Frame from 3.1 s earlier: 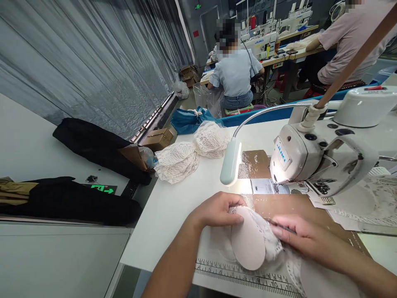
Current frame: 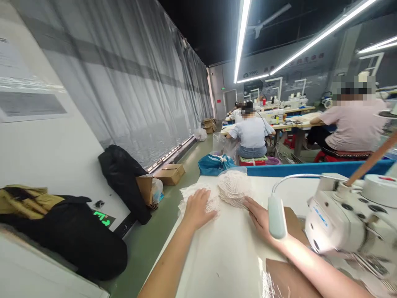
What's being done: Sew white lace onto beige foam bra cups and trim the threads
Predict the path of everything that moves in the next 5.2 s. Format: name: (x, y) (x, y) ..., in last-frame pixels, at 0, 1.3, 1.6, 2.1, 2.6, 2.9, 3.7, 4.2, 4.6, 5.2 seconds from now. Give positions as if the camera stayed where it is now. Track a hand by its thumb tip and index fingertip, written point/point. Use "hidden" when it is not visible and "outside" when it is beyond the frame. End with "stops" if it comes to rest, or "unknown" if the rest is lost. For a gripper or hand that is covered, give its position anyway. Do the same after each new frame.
beige foam cup with mesh: hidden hidden hidden hidden hidden hidden (242, 268) outside (256, 275) (197, 264)
left hand: (213, 211)/(210, 192) outside outside unknown
right hand: (246, 211)/(239, 202) outside outside outside outside outside (297, 294)/outside outside/(266, 284) unknown

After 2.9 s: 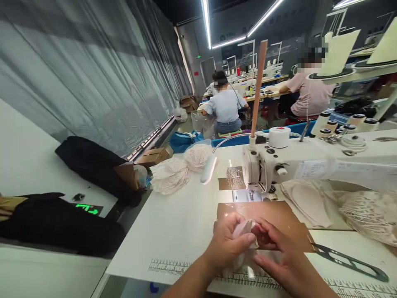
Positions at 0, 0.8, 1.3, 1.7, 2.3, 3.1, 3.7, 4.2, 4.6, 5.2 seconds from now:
beige foam cup with mesh: hidden (194, 213) (197, 228) (209, 216) (167, 219) stops
bra cup with white lace: (246, 244) (217, 229) (223, 241) (231, 254) (245, 276) (248, 266) (256, 270) (249, 253) (247, 247) (244, 235)
left hand: (255, 235)/(245, 229) (180, 201)/(185, 205) (167, 232)/(176, 235) (218, 243)/(216, 225) outside/(238, 244) outside/(253, 251) (251, 280)/(264, 270) (250, 258)/(255, 253) (251, 258)/(248, 251) (251, 254)/(251, 222)
right hand: (261, 252)/(257, 221) (225, 218)/(232, 229) (207, 247)/(204, 217) unknown

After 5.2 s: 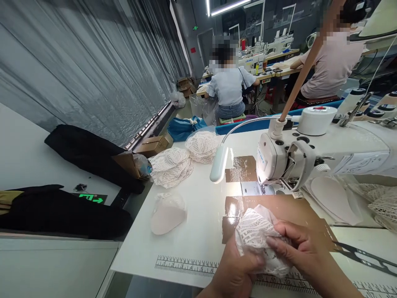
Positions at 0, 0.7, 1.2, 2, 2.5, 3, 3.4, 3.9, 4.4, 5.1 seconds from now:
bra cup with white lace: (261, 238) (260, 247) (270, 267) (274, 277) (274, 278) (279, 277) (277, 266) (227, 215) (244, 202) (251, 203)
left hand: (274, 266)/(266, 221) outside/(283, 264) (263, 288)/(274, 266) (257, 261)/(268, 256) (267, 261)/(265, 259) (270, 254)/(266, 259) (278, 266)/(274, 255) (225, 198)/(220, 210) (270, 217)/(267, 219) (263, 199)/(266, 198)
right hand: (266, 236)/(275, 251) (275, 237)/(285, 258) (273, 276)/(281, 284) (271, 255)/(290, 278) (267, 250)/(273, 265) (269, 244)/(276, 257) (274, 246)/(285, 263) (288, 223)/(283, 226) (278, 206)/(266, 208) (287, 208)/(264, 196)

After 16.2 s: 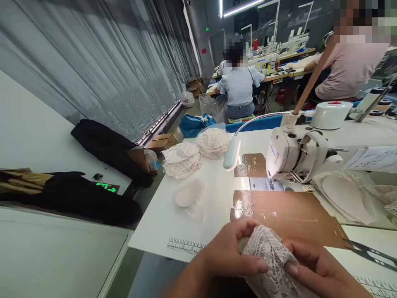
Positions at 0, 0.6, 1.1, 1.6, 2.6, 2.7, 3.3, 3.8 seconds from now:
bra cup with white lace: (270, 262) (275, 263) (274, 253) (277, 245) (274, 261) (274, 260) (279, 249) (225, 187)
left hand: (267, 273)/(264, 235) (268, 264)/(261, 253) (257, 261)/(257, 253) (289, 288)/(285, 280) (272, 244)/(263, 251) (271, 242)/(262, 251) (281, 240)/(270, 246) (229, 181)/(227, 193)
right hand: (287, 262)/(277, 264) (282, 277)/(268, 234) (283, 239)/(288, 256) (282, 227)/(283, 233) (271, 237)/(278, 254) (271, 235)/(276, 248) (282, 233)/(286, 241) (298, 209)/(291, 210)

